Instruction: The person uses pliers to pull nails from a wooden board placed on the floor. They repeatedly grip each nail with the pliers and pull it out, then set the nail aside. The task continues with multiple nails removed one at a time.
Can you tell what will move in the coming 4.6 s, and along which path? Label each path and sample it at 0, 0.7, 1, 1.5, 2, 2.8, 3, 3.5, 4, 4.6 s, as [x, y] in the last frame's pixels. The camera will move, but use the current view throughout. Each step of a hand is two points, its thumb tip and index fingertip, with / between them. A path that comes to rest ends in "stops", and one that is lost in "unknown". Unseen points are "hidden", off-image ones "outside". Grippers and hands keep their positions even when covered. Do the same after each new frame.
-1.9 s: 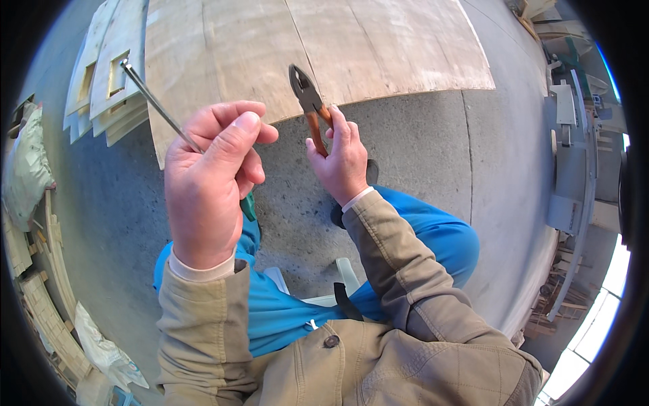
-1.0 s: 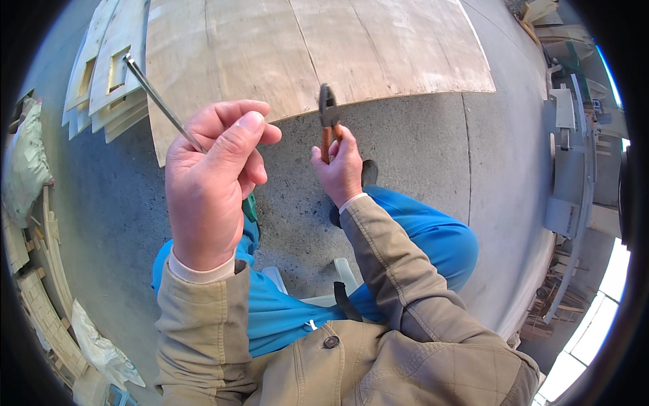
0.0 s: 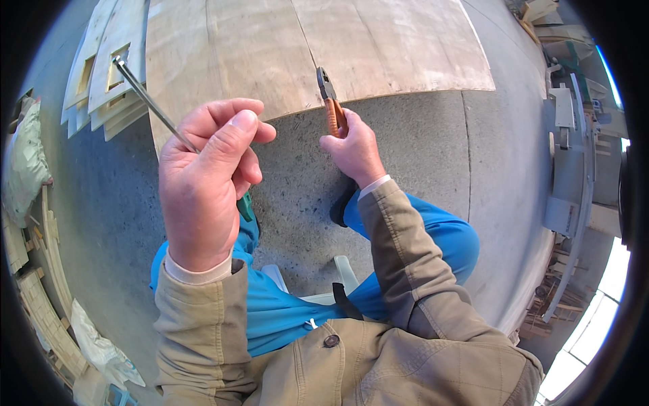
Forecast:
orange-handled pliers: [332, 101] [328, 121] [328, 131] [317, 111] [336, 106] [336, 84] [320, 97] [326, 103] [317, 112] [328, 90]
green-handled screwdriver: [175, 132] [176, 133] [177, 134] [181, 135] [175, 140] [177, 137] [176, 140] [178, 140] [188, 139] [185, 136]
right hand: [326, 138]/[338, 116] [324, 153]/[342, 124] [315, 155]/[332, 137] [317, 147]/[329, 122] [351, 136]/[353, 119] [353, 120]/[359, 96] [327, 131]/[338, 92] [323, 140]/[338, 105] [320, 147]/[335, 113] [322, 136]/[347, 98]

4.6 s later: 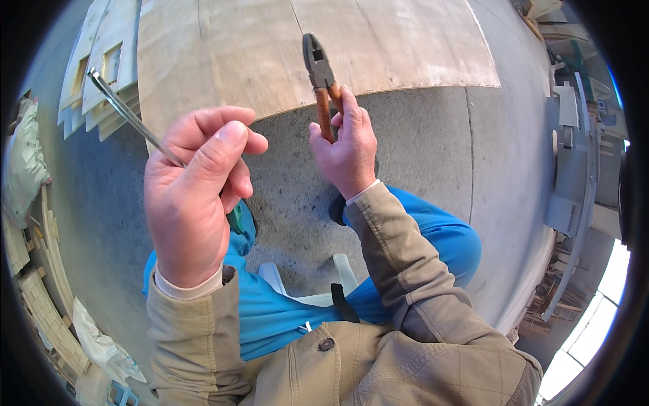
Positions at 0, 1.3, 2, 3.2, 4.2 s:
orange-handled pliers: [324, 86] [328, 120] [377, 108] [456, 150] [423, 143]
green-handled screwdriver: [163, 148] [162, 154] [220, 127] [290, 128] [294, 123]
left hand: [231, 123]/[244, 115] [226, 131]/[241, 121] [253, 137]/[260, 134] [293, 134]/[302, 140] [296, 125]/[306, 140]
right hand: [318, 134]/[345, 95] [318, 151]/[335, 130] [363, 155]/[380, 127] [440, 190]/[451, 163] [421, 184]/[433, 150]

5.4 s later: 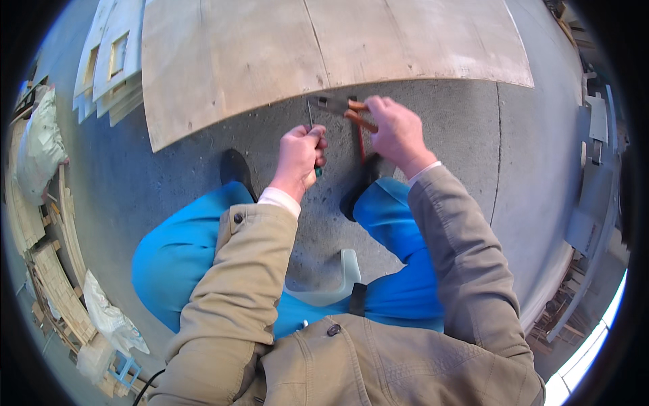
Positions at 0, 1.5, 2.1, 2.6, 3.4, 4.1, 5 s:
orange-handled pliers: [348, 109] [356, 114] [465, 164] [379, 130] [354, 116] [361, 131] [362, 125]
green-handled screwdriver: [311, 123] [299, 155] [245, 152] [247, 139] [134, 131] [140, 138] [146, 142]
left hand: [319, 128]/[322, 131] [308, 155]/[311, 157] [259, 141]/[267, 136] [266, 128]/[272, 128] [127, 61]/[160, 49] [127, 64]/[164, 51] unknown
right hand: [370, 120]/[363, 99] [382, 132]/[379, 112] [447, 198]/[461, 176] [375, 169]/[387, 146] [356, 149]/[372, 132] [359, 160]/[374, 149] [360, 156]/[375, 144]

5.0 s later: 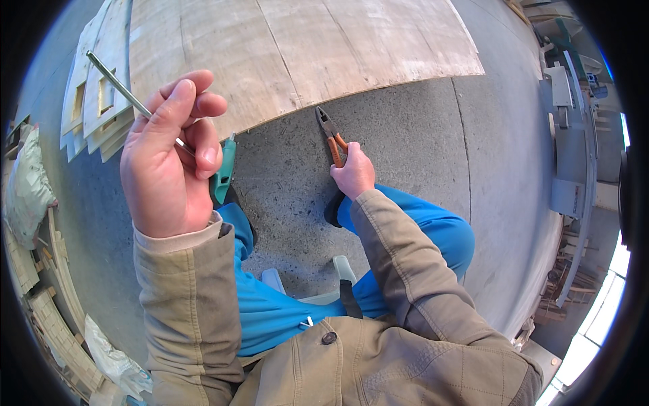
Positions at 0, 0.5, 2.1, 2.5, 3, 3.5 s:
orange-handled pliers: [333, 137] [329, 135] [334, 138] [335, 133] [328, 107] [319, 121]
right hand: [335, 164]/[347, 152] [331, 163]/[344, 150] [334, 165]/[347, 152] [334, 162]/[346, 150] [322, 139]/[339, 120] [321, 144]/[336, 122]

